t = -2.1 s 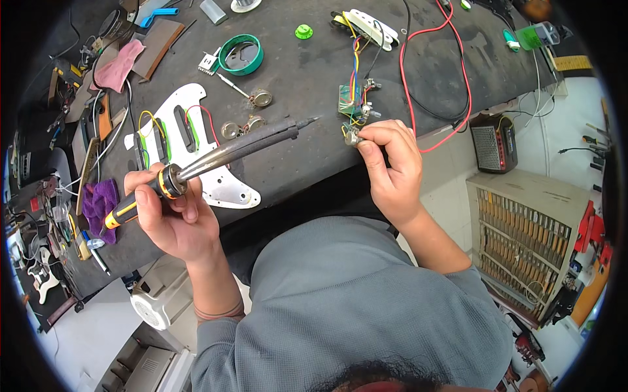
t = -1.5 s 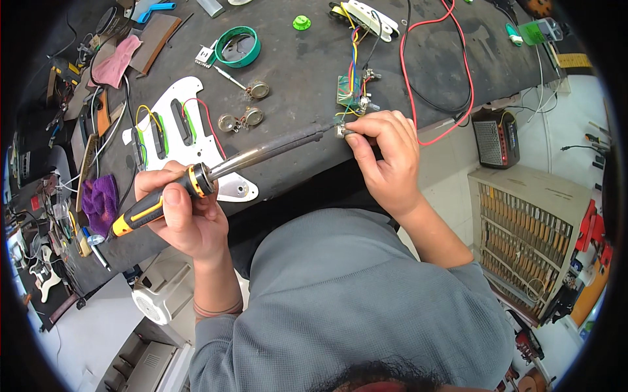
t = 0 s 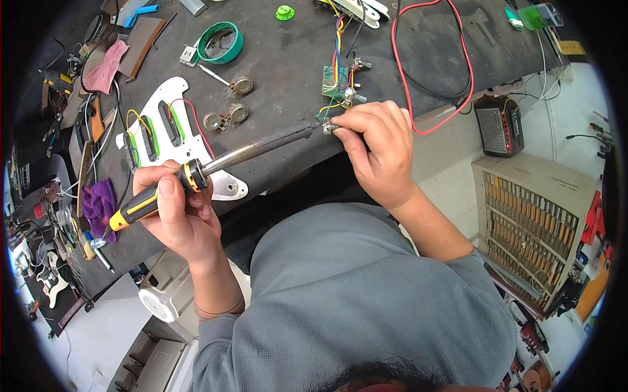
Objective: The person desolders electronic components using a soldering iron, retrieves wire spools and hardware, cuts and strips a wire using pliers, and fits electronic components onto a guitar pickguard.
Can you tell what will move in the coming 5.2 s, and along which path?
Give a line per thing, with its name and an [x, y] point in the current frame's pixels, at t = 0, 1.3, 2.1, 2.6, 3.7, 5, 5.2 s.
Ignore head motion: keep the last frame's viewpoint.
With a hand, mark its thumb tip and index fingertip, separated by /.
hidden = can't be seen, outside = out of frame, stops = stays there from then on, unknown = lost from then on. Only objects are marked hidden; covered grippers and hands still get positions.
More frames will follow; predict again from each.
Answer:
soldering iron with black and yellow handle: [211, 168] [226, 196] [247, 198] [254, 202] [259, 216] [243, 208] [240, 207]
left hand: [159, 185]/[171, 173] [191, 229]/[187, 212] [215, 231]/[204, 217] [227, 238]/[211, 221] [260, 253]/[226, 244] [223, 245]/[203, 234] [215, 241]/[198, 230]
right hand: [335, 130]/[340, 122] [357, 120]/[358, 116] [356, 120]/[354, 120] [356, 120]/[356, 122] [346, 126]/[349, 125] [332, 135]/[339, 130] [331, 136]/[338, 130]

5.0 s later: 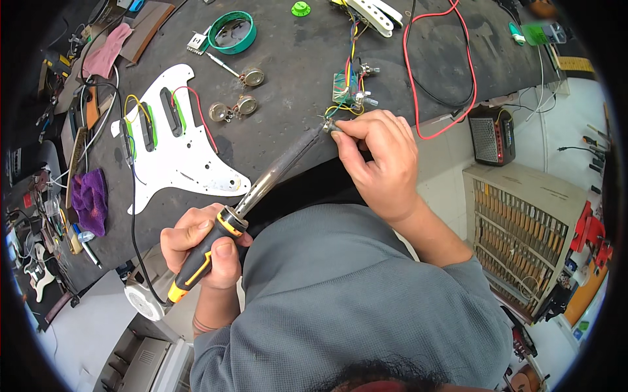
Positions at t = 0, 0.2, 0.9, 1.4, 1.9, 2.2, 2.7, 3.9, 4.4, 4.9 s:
soldering iron with black and yellow handle: [246, 204] [242, 203] [219, 207] [218, 205] [214, 196] [226, 193] [249, 197] [272, 202] stops
left hand: [225, 242]/[201, 230] [216, 238]/[196, 226] [190, 247]/[177, 230] [189, 245]/[181, 232] [185, 235]/[177, 223] [192, 228]/[185, 219] [221, 237]/[202, 219] [255, 243]/[223, 224] [257, 242]/[221, 223] [261, 244]/[226, 225]
right hand: [337, 134]/[346, 130] [336, 136]/[346, 130] [338, 134]/[348, 129] [340, 130]/[349, 121] [376, 113]/[388, 103] [370, 111]/[377, 107] [363, 121]/[368, 118] [358, 122]/[367, 120] stops

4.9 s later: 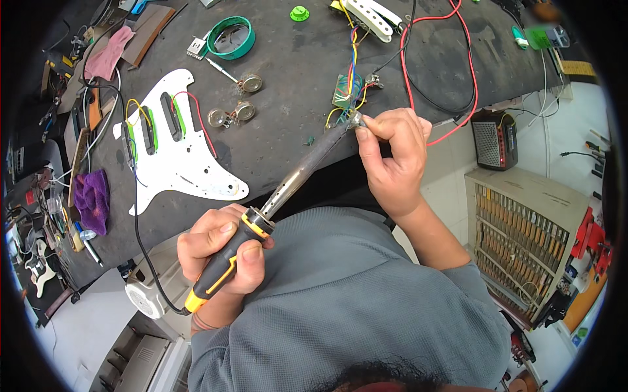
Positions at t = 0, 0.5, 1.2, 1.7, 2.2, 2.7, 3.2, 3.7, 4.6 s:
soldering iron with black and yellow handle: [270, 208] [270, 208] [270, 210] [271, 211] [269, 218] [276, 216] [268, 220] [255, 222] [257, 216]
left hand: [256, 249]/[223, 229] [256, 250]/[222, 230] [257, 253]/[223, 230] [259, 250]/[222, 231] [261, 266]/[223, 243] [270, 260]/[233, 241] [274, 262]/[229, 254] [242, 273]/[209, 250] [248, 262]/[210, 240]

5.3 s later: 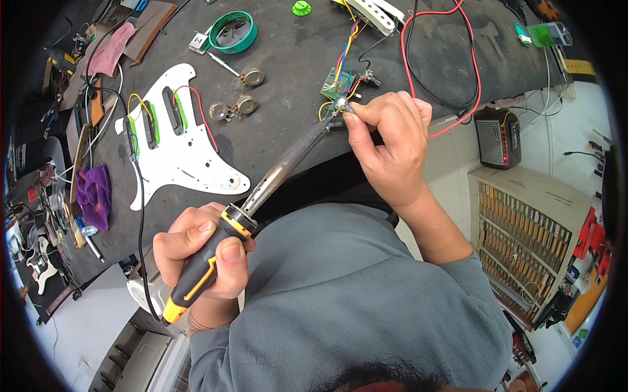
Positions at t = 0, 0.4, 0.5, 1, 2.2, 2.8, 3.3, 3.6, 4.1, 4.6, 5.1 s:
soldering iron with black and yellow handle: [249, 208] [250, 203] [249, 202] [247, 201] [161, 216] [146, 214] [146, 209] [146, 212] [111, 199] hidden hidden
green circuit board with wired potentiometers and pickups: [339, 84] [339, 84] [340, 84] [339, 85] [313, 81] outside outside outside outside outside outside
left hand: [231, 246]/[202, 230] [235, 238]/[195, 225] [235, 236]/[195, 222] [230, 234]/[192, 223] [127, 254]/[145, 254] [115, 253]/[133, 252] [116, 248]/[134, 249] [121, 253]/[127, 241] [88, 239]/[102, 234] unknown
right hand: [346, 117]/[356, 116] [346, 119]/[355, 116] [346, 120]/[356, 117] [342, 120]/[354, 119] [340, 69]/[354, 73] outside unknown

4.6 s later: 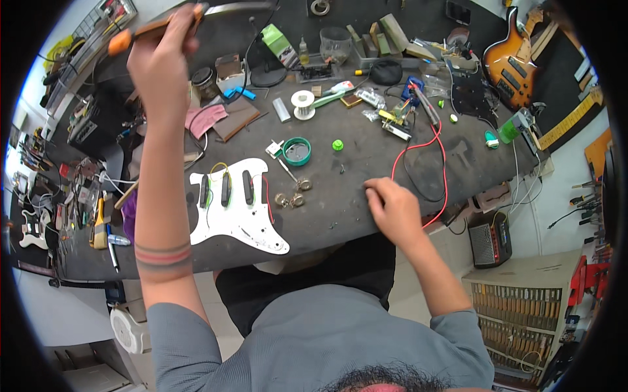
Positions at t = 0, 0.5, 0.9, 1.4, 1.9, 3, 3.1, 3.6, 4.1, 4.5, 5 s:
small green wire scrap: [333, 224] [333, 224] [333, 224] [333, 224] [333, 224] [333, 224] [333, 224] [333, 224] [332, 224] [335, 200] hidden
left hand: [188, 17]/[187, 14] outside outside outside outside [373, 89]/[375, 67] [330, 171]/[349, 147] [215, 268]/[216, 268] [216, 257]/[211, 270] [214, 252]/[211, 263] [214, 252]/[211, 263]
right hand: [373, 190]/[373, 185] [372, 190]/[373, 187] [371, 191]/[372, 188] [370, 193]/[371, 190] [370, 193]/[371, 191] [373, 191]/[372, 188] [374, 192]/[374, 189] [362, 208]/[359, 200] [347, 220]/[344, 216] [348, 197]/[348, 193] [312, 202]/[306, 191]

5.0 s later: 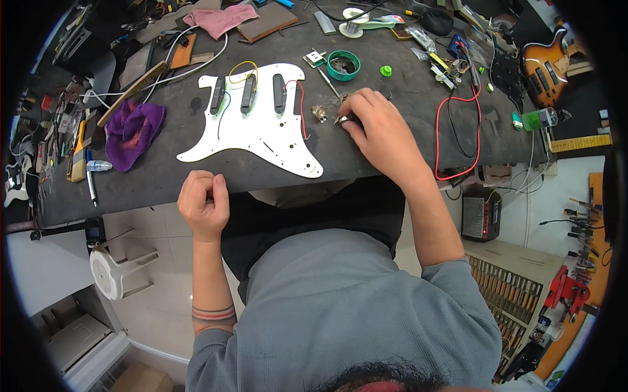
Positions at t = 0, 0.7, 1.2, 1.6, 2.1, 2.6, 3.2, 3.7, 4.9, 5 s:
round metal potentiometer: [344, 118] [329, 172] [345, 127] [347, 124] [350, 121] [350, 121] hidden hidden hidden hidden
round metal potentiometer: [319, 114] [319, 114] [319, 116] [325, 132] [323, 162] [318, 148] [417, 114] [489, 145] [261, 155] [267, 153]
left hand: [217, 175]/[213, 187] [323, 185]/[326, 155] [311, 123]/[321, 105] [317, 142]/[323, 122] [323, 176]/[323, 151] [321, 159]/[313, 143] [409, 128]/[415, 106] [475, 152]/[488, 137] [261, 172]/[252, 153] [268, 173]/[257, 156]
right hand: [349, 125]/[345, 111] [335, 165]/[330, 160] [352, 123]/[346, 114] [353, 136]/[354, 126] [333, 153]/[338, 149] [335, 149]/[346, 149] [447, 127]/[459, 118] [501, 150]/[498, 159] [276, 143]/[276, 145] [290, 141]/[294, 145]

